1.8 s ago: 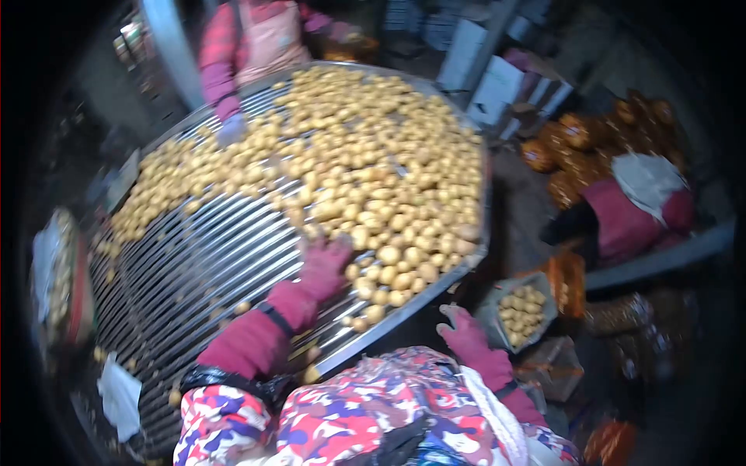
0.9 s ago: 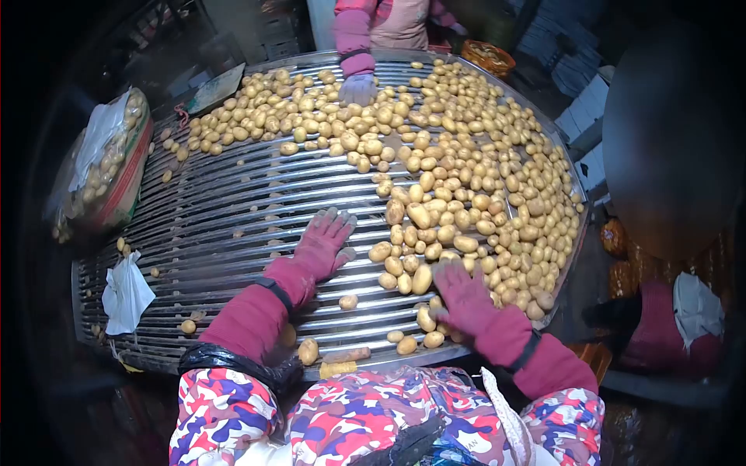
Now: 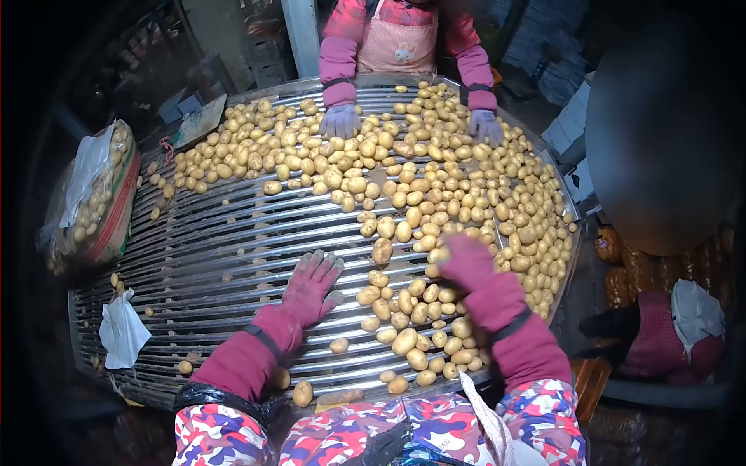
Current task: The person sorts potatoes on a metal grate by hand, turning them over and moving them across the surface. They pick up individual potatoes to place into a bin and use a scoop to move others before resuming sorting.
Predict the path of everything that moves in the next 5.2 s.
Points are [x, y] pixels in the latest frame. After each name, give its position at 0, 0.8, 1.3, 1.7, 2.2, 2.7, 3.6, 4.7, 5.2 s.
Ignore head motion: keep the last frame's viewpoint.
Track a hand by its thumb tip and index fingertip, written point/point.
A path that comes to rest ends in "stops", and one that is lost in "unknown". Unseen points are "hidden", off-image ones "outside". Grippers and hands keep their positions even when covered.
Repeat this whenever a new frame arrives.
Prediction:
pair of yellow potatoes: [443, 254] [478, 260] [508, 326] [510, 417] [534, 431] [538, 422] hidden hidden hidden
right hand: [443, 260]/[449, 241] [495, 245]/[473, 243] [549, 314]/[514, 304] [539, 404]/[517, 409] [555, 436]/[545, 424] [563, 420]/[552, 408] [531, 418]/[530, 416] [552, 417]/[548, 414] [523, 410]/[528, 409]

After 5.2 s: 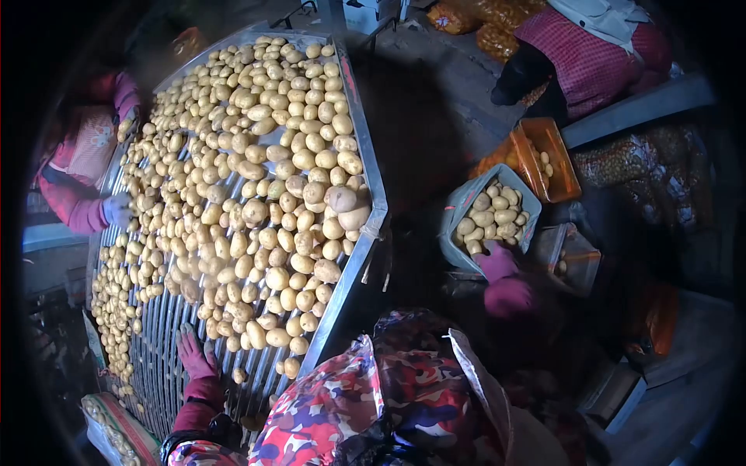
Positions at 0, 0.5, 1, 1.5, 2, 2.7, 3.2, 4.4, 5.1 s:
oval yellow potato: hidden hidden hidden [524, 241] [519, 222] [505, 238] [506, 216] hidden hidden
oblong yellow potato: hidden hidden hidden hidden hidden hidden hidden [501, 210] [517, 210]
right hand: [477, 252]/[486, 243] [462, 243]/[479, 243] [489, 231]/[494, 227] [544, 232]/[523, 218] [506, 222]/[517, 213] [517, 236]/[510, 230] [500, 217]/[515, 211] [488, 215]/[505, 199] [537, 206]/[516, 192]

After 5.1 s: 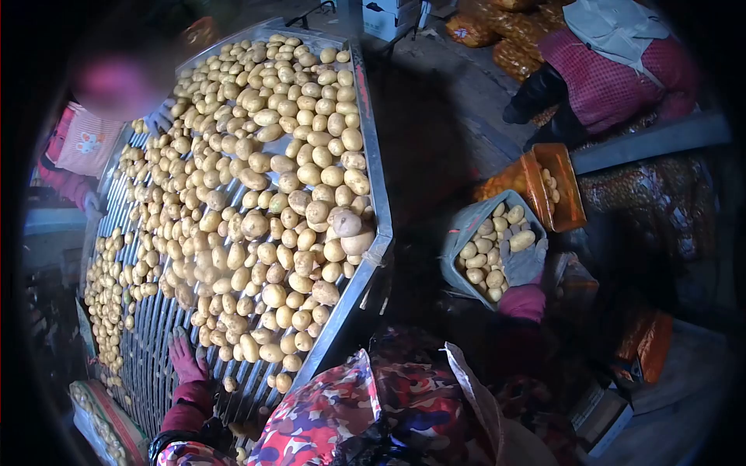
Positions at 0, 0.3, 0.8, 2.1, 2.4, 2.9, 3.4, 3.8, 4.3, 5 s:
oblong yellow potato: [522, 240] [552, 215] hidden hidden hidden hidden hidden hidden hidden hidden
small yellow potato: hidden hidden hidden [285, 186] [261, 228] [527, 332] hidden hidden hidden hidden
left hand: [198, 352]/[179, 332] [200, 352]/[180, 331] [202, 351]/[178, 331] [203, 350]/[179, 329] [203, 351]/[177, 329] [201, 346]/[180, 326] [233, 346]/[202, 313] [246, 309]/[221, 260] [238, 304]/[223, 276] [214, 395]/[188, 373]
right hand: [543, 238]/[523, 221] [552, 212]/[549, 204] [285, 288]/[268, 265] [295, 207]/[288, 200] [262, 233]/[261, 219] [541, 327]/[536, 317] [509, 305]/[527, 294] [274, 323]/[250, 295] [210, 249]/[194, 230] [216, 241]/[197, 225]

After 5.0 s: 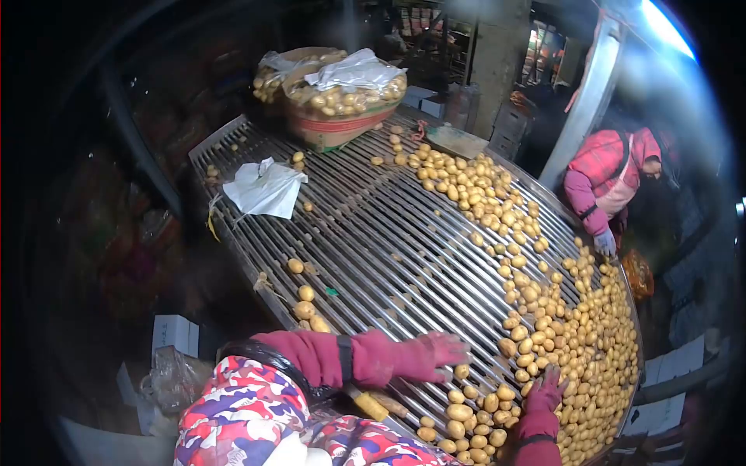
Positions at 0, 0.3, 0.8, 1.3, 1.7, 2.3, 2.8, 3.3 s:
left hand: [443, 378]/[469, 358] [373, 316]/[390, 290] [387, 196]/[383, 182] [498, 260]/[512, 251] [469, 291]/[484, 281] [442, 306]/[465, 300] stops
right hand: [535, 382]/[549, 366] [514, 358]/[528, 343] [470, 332]/[481, 313] [470, 330]/[483, 312] [470, 330]/[483, 313] [517, 346]/[528, 332] [512, 320]/[518, 307] [570, 381]/[591, 379]

